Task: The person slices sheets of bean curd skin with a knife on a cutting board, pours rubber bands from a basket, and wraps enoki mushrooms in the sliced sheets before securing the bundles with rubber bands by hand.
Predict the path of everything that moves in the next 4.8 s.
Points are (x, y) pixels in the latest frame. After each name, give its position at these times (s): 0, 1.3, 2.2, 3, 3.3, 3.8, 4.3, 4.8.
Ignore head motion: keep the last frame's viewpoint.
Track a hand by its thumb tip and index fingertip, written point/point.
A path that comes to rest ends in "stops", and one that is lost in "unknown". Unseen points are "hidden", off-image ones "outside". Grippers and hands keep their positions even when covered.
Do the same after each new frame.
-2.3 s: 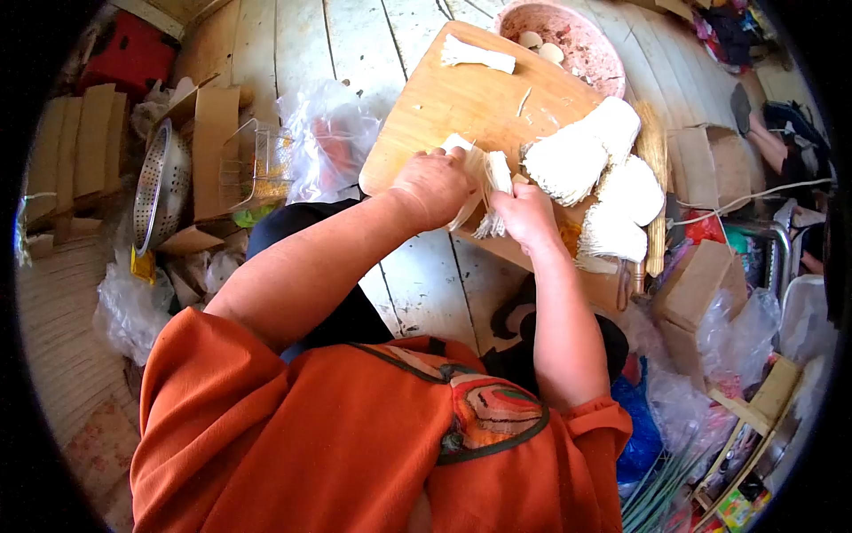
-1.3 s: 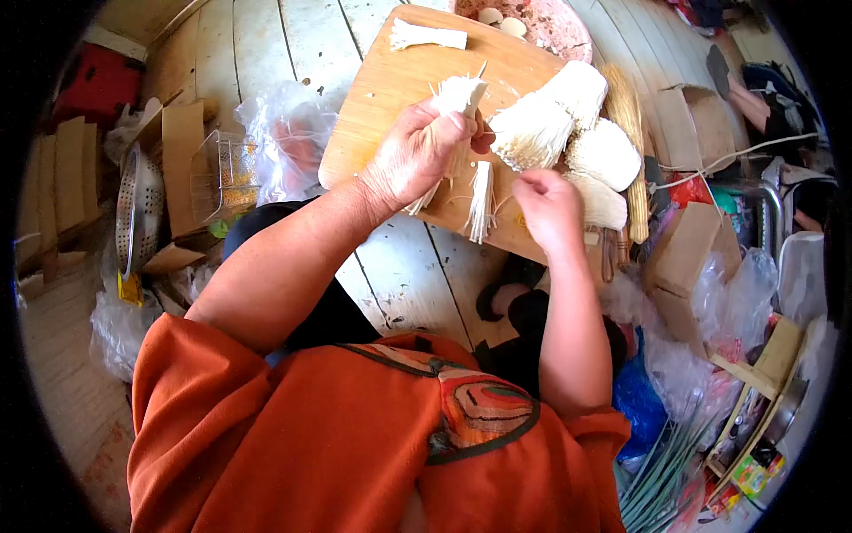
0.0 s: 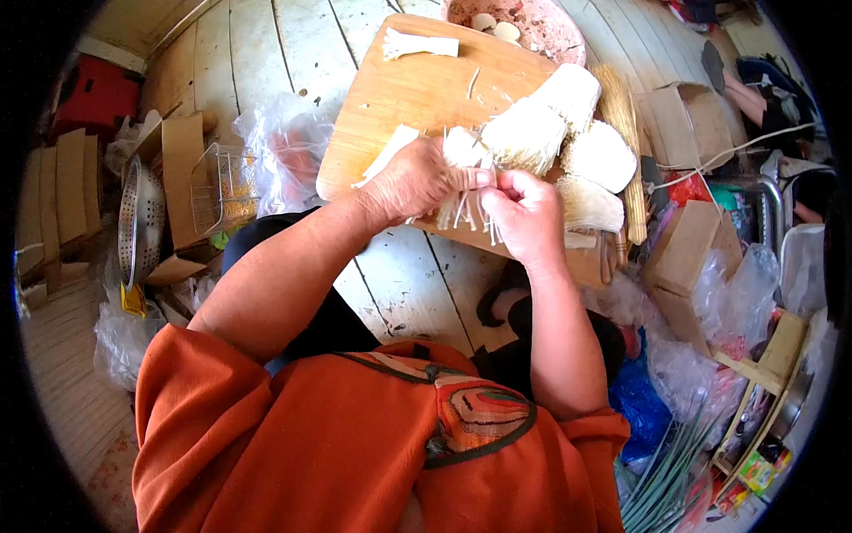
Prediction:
small enoki mushroom bundle: (459, 167) (429, 147) (456, 206) (473, 230) (458, 182) (457, 178) (428, 163) (438, 167)
loose enoki mushroom strands: (487, 216) (460, 200) hidden hidden (474, 229) stops
left hand: (489, 177)/(477, 170) (458, 128)/(455, 135) (483, 233)/(481, 223) (499, 252)/(496, 252) (490, 172)/(495, 181) (484, 169)/(488, 171) (454, 155)/(452, 164) (469, 167)/(462, 164)
right hand: (486, 190)/(487, 192) (462, 223)/(465, 206) (490, 198)/(499, 167) (494, 218)/(488, 202) (525, 175)/(524, 159) (486, 192)/(487, 193) (490, 212)/(492, 214) (526, 203)/(525, 203)

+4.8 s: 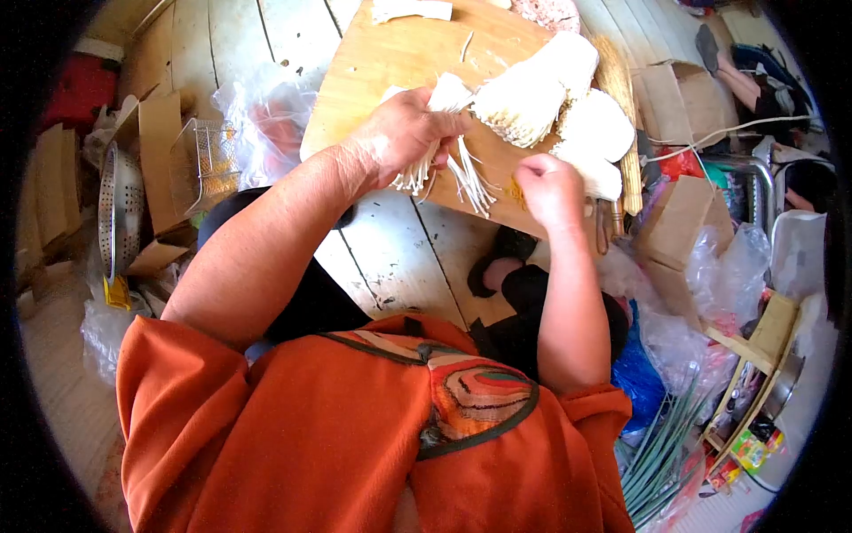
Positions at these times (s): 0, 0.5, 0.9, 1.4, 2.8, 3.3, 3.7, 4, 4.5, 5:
small enoki mushroom bundle: (435, 127) (453, 137) (457, 145) (456, 146) (472, 157) (468, 149) (469, 159) (478, 192) (487, 193) (500, 179)
yellow rubber band: hidden hidden (534, 177) (510, 182) (505, 159) (511, 161) (535, 158) (486, 186) (483, 186) (494, 175)
left hand: (469, 127)/(461, 124) (486, 138)/(473, 141) (490, 148)/(481, 143) (490, 156)/(479, 151) (507, 171)/(499, 157) (491, 157)/(486, 142) (499, 176)/(493, 169) (485, 227)/(479, 213) (483, 238)/(490, 184) (508, 206)/(491, 177)
right hand: (524, 168)/(523, 168) (529, 183)/(531, 183) (538, 175)/(540, 176) (521, 181)/(527, 176) (514, 161)/(511, 156) (542, 164)/(529, 167) (521, 167)/(520, 141) (483, 196)/(491, 163) (479, 199)/(489, 172) (504, 173)/(501, 173)

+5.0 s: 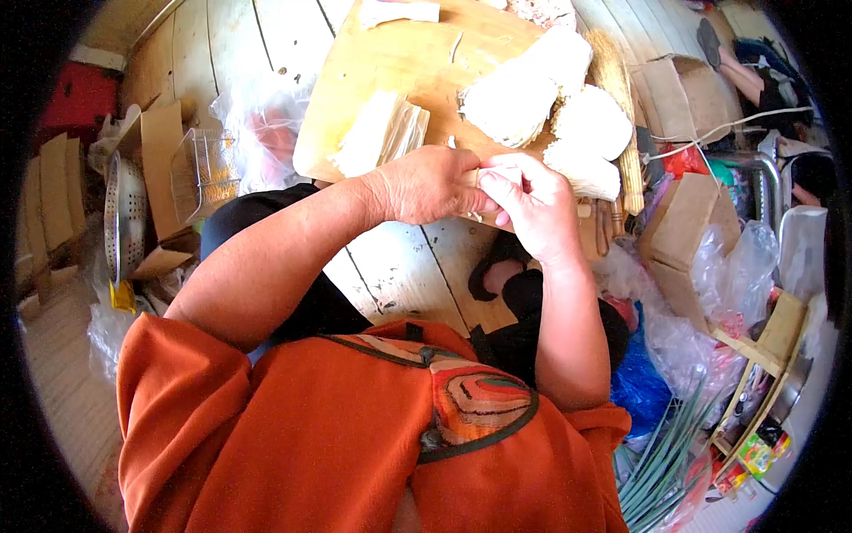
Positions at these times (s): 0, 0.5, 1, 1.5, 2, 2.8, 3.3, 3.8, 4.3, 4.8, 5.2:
small enoki mushroom bundle: (485, 181) (438, 75) (411, 24) (415, 22) (396, 24) stops
small enoki mushroom bundle: hidden hidden hidden hidden hidden hidden (417, 143) (445, 145) (452, 103) (416, 88) (427, 99)
large enoki mushroom clump: (383, 135) (383, 135) (383, 135) (383, 135) (383, 135) (379, 130) (376, 132) (353, 118) stops
loose enoki mushroom strands: (465, 188) (465, 188) (465, 188) (465, 188) (445, 164) hidden hidden hidden (459, 184) stops
left hand: (493, 209)/(478, 180) (448, 95)/(437, 72) (396, 28)/(407, 9) (402, 27)/(408, 11) (382, 168)/(388, 134) (374, 138)/(362, 122) (370, 123)/(360, 119) (467, 162)/(443, 120) (468, 118)/(495, 116) (436, 90)/(446, 104) (445, 101)/(446, 113)
right hand: (486, 175)/(485, 175) (520, 150)/(525, 125) (460, 237)/(466, 195) (451, 246)/(453, 208) (458, 183)/(465, 177) (383, 149)/(395, 162) (410, 146)/(408, 156) (428, 166)/(437, 159) (503, 151)/(500, 142) (476, 160)/(473, 154) (506, 173)/(509, 169)

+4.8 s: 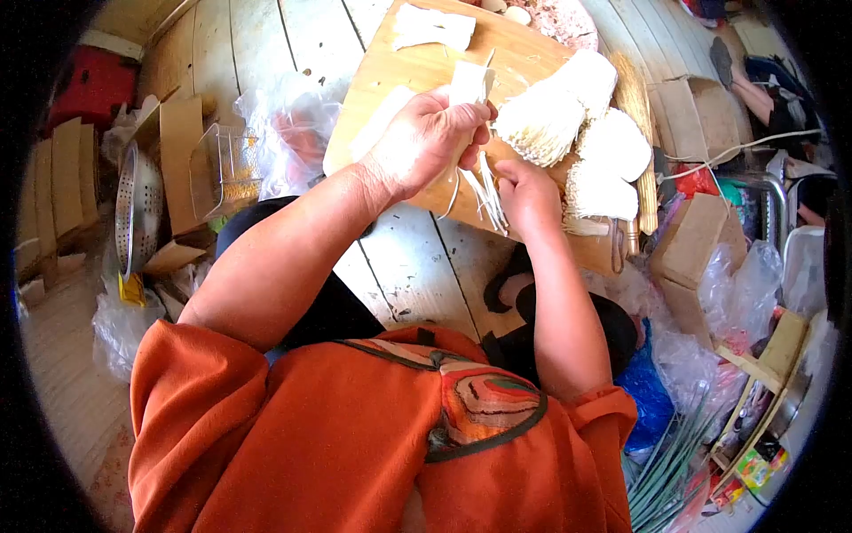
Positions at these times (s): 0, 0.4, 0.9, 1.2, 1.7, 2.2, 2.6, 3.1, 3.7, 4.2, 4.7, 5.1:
small enoki mushroom bundle: (466, 107) (472, 117) (449, 104) (448, 104) (472, 123) (497, 142) (486, 145) (505, 190) (503, 186) (465, 186) (378, 97) (409, 127)
loose enoki mushroom strands: (487, 196) (487, 196) (476, 185) (465, 174) (491, 174) (496, 184) hidden hidden hidden hidden hidden hidden
left hand: (487, 111)/(492, 125) (491, 121)/(488, 132) (465, 106)/(459, 119) (467, 109)/(465, 117) (474, 135)/(485, 134) (510, 148)/(521, 149) (519, 151)/(510, 156) (530, 207)/(526, 207) (514, 210)/(513, 186) (504, 193)/(500, 201) (401, 89)/(403, 105) (425, 130)/(402, 127)
right hand: (506, 176)/(504, 170) (534, 191)/(536, 186) (492, 175)/(498, 177) (475, 188)/(486, 186) (491, 164)/(493, 167) (504, 166)/(511, 165) (510, 179)/(512, 171) (528, 165)/(522, 155) (516, 165)/(511, 162) (500, 165)/(490, 150) (417, 139)/(424, 149) (421, 145)/(429, 155)

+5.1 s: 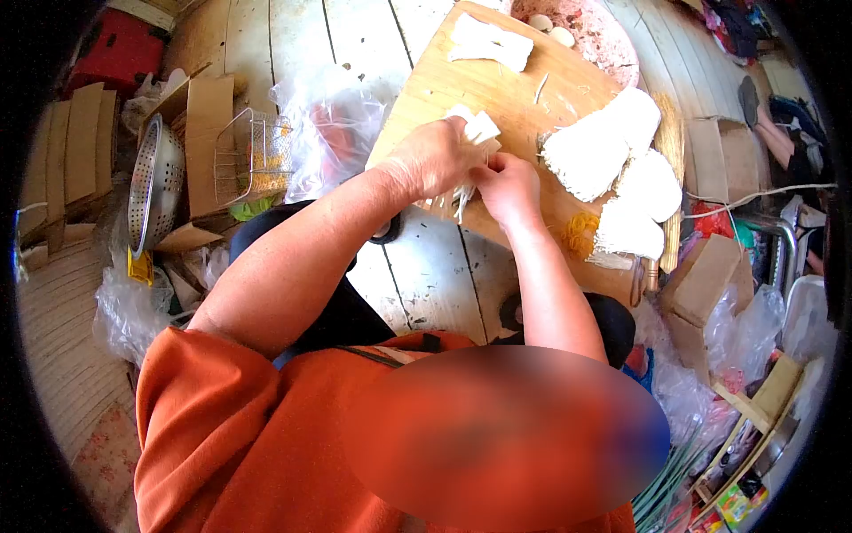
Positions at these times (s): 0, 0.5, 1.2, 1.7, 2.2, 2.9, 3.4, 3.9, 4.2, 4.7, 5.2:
small enoki mushroom bundle: (467, 147) (483, 153) (526, 170) (558, 204) (538, 186) (522, 172) (533, 169) (535, 161) (545, 180) (539, 209) (542, 202)
left hand: (485, 154)/(458, 145) (517, 140)/(511, 152) (553, 171)/(546, 169) (551, 232)/(549, 196) (568, 197)/(548, 193) (543, 195)/(525, 177) (551, 191)/(544, 178) (565, 168)/(561, 160) (576, 188)/(570, 181) (575, 221)/(564, 221) (569, 222)/(563, 218)
right hand: (473, 165)/(479, 175) (529, 171)/(521, 176) (543, 196)/(541, 189) (555, 205)/(559, 186) (584, 195)/(579, 190) (555, 202)/(553, 208) (563, 209)/(557, 202) (579, 201)/(559, 199) (582, 187)/(567, 186) (577, 192)/(572, 190) (572, 200)/(580, 170)

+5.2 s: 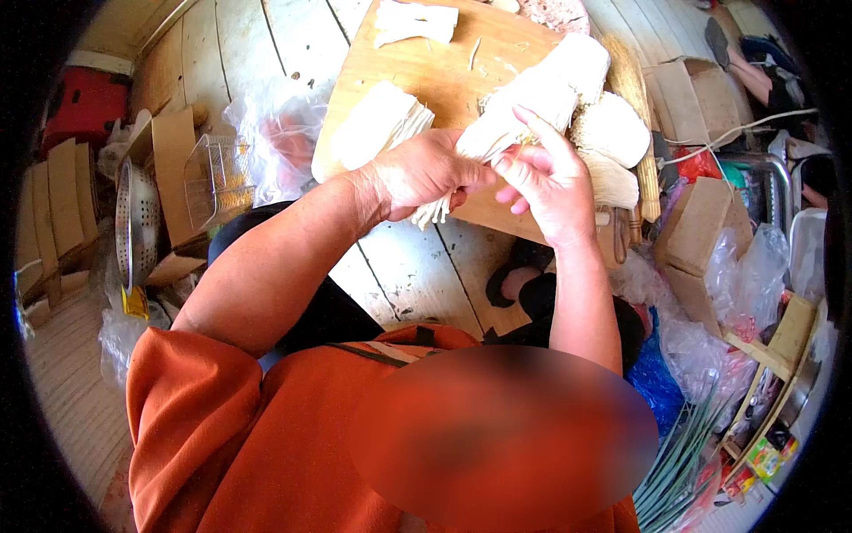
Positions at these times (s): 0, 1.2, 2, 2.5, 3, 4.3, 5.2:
small enoki mushroom bundle: (466, 160) (426, 56) (424, 34) (413, 37) stops
small enoki mushroom bundle: hidden hidden hidden hidden (434, 151) (487, 170) (427, 109)
large enoki mushroom clump: (382, 124) (382, 124) (382, 124) (386, 152) (401, 152) (386, 116) (386, 116)
left hand: (501, 175)/(498, 174) (424, 66)/(423, 42) (423, 49)/(423, 24) (405, 149)/(391, 115) (420, 160)/(398, 103) (491, 198)/(480, 185) (462, 107)/(444, 144)
right hand: (500, 152)/(510, 121) (496, 173)/(503, 151) (461, 249)/(463, 218) (413, 178)/(423, 181) (422, 169)/(432, 161) (508, 190)/(512, 166) (508, 138)/(496, 135)

